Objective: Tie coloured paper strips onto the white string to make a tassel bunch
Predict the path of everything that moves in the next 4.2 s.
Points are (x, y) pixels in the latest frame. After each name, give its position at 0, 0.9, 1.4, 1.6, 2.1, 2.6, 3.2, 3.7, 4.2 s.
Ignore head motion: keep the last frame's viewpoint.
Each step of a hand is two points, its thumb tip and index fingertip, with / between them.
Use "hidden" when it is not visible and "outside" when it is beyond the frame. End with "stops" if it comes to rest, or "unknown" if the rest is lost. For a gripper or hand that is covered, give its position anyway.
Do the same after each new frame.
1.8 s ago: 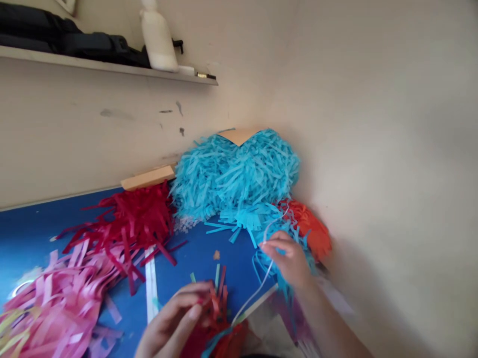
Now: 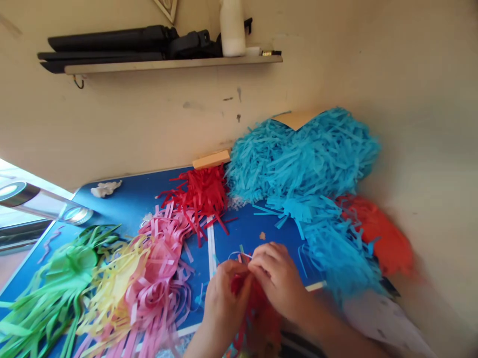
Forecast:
red and blue paper tassel bunch: (252, 316) (249, 300) stops
pink fringed paper strip: hidden hidden (158, 268) (156, 269) (158, 266) (157, 256) (164, 246) (158, 259) (122, 257)
left hand: (248, 273)/(245, 269) (207, 270)/(211, 260) (153, 286)/(156, 274) (151, 285)/(150, 281) (148, 296)/(141, 285) (162, 265)/(165, 262) (171, 247)/(169, 245) (147, 267)/(151, 273) (92, 260)/(93, 259)

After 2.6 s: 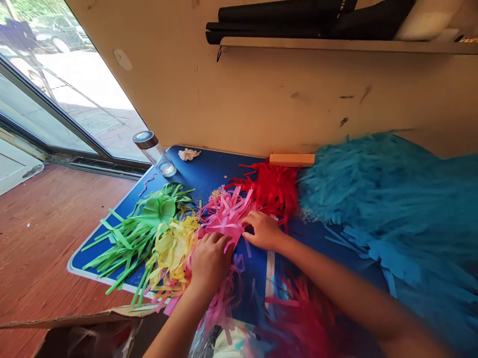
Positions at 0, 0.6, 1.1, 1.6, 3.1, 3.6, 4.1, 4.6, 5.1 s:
pink fringed paper strip: (228, 231) (235, 223) (229, 234) (206, 218) (342, 257) (321, 241) (314, 245) (306, 252) (300, 253)
left hand: (232, 241)/(232, 239) (239, 228)/(236, 224) (218, 236)/(217, 242) (189, 211)/(186, 210) (310, 255)/(322, 253) (280, 231)/(289, 227) (306, 277)/(321, 263) (292, 251)/(289, 253) (288, 250)/(282, 260)
right hand: (244, 229)/(242, 227) (242, 216)/(244, 222) (241, 217)/(240, 226) (213, 257)/(210, 240) outside/(472, 265) (355, 255)/(343, 250) (320, 270)/(313, 265) (319, 251)/(315, 252) (310, 247)/(311, 249)

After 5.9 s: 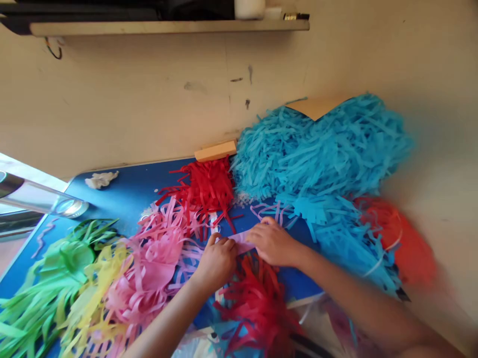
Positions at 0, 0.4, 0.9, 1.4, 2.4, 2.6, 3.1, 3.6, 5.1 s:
left hand: (235, 255)/(235, 257) (228, 251)/(233, 249) (230, 249)/(235, 246) (228, 242)/(225, 251) (232, 246)/(237, 245) (236, 244)/(236, 243) (228, 244)/(236, 244) (227, 242)/(228, 247) (229, 244)/(234, 244)
right hand: (256, 241)/(249, 237) (259, 239)/(254, 237) (251, 240)/(250, 243) (253, 235)/(259, 239) (250, 240)/(252, 241) (250, 235)/(253, 237) (248, 235)/(249, 239) (256, 230)/(259, 231) (248, 235)/(250, 236)

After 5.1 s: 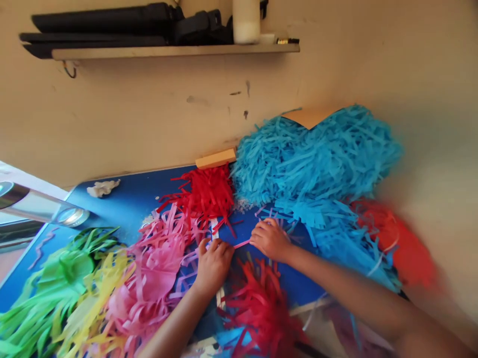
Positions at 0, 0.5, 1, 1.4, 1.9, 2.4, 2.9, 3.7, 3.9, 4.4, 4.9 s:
pink fringed paper strip: (241, 245) (242, 243) (241, 244) (239, 241) (248, 289) (238, 293) (210, 296) (240, 276) (243, 275) (246, 277) (250, 277)
left hand: (230, 249)/(235, 250) (228, 246)/(226, 250) (237, 247)/(241, 248) (234, 242)/(239, 242) (228, 262)/(233, 258) (226, 268)/(230, 267) (207, 261)/(207, 266) (240, 266)/(243, 269) (241, 269)/(245, 270) (246, 274)/(246, 271) (255, 274)/(254, 273)
right hand: (249, 240)/(251, 242) (256, 233)/(258, 236) (247, 241)/(250, 244) (241, 238)/(243, 242) (233, 260)/(238, 259) (225, 261)/(233, 260) (243, 214)/(241, 214) (251, 259)/(246, 261) (253, 263)/(251, 261) (256, 266)/(254, 267) (258, 266)/(258, 273)

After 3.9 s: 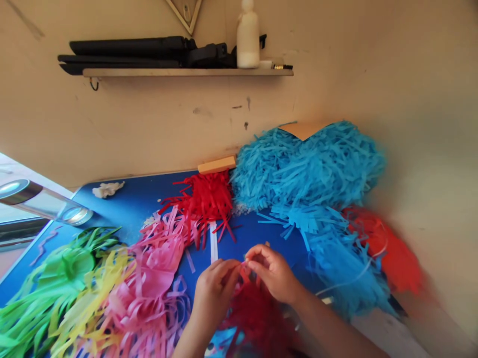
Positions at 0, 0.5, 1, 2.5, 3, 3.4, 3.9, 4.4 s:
white string: (363, 272) (363, 272) (363, 272) (363, 272) (339, 273) (319, 231) (257, 263) (296, 271)
pink fringed paper strip: (239, 273) (241, 275) (245, 275) hidden hidden hidden (252, 303) (238, 306)
left hand: (237, 268)/(241, 269) (242, 272)/(242, 270) (249, 272)/(249, 271) unknown
right hand: (249, 262)/(246, 261) (251, 265)/(249, 266) (253, 265)/(252, 271) (299, 251)/(296, 243) (387, 222)/(382, 227) (316, 243)/(312, 248) (273, 222)/(274, 228) (243, 267)/(242, 276)

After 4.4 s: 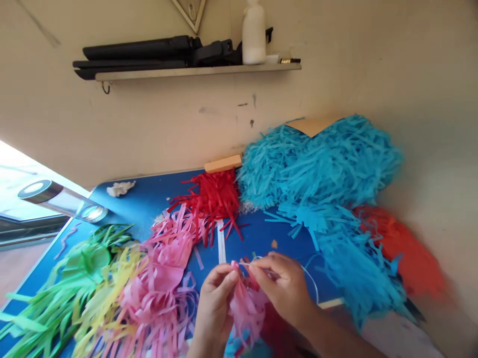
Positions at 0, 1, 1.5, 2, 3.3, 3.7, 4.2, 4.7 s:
white string: (306, 271) (394, 245) (366, 252) stops
red and blue paper tassel bunch: (270, 330) (268, 332) (272, 305) stops
pink fringed paper strip: (246, 303) (273, 301) (249, 304) stops
yellow fringed paper strip: (116, 288) (116, 288) (116, 288) (54, 292) (255, 237) (255, 235) (251, 238) (251, 241)
left hand: (238, 271)/(234, 271) (281, 277)/(295, 281) (173, 276)/(181, 269) (42, 281)/(50, 281) (244, 248)/(247, 249) (245, 245)/(246, 241) (252, 257)/(257, 255) (240, 240)/(238, 246)

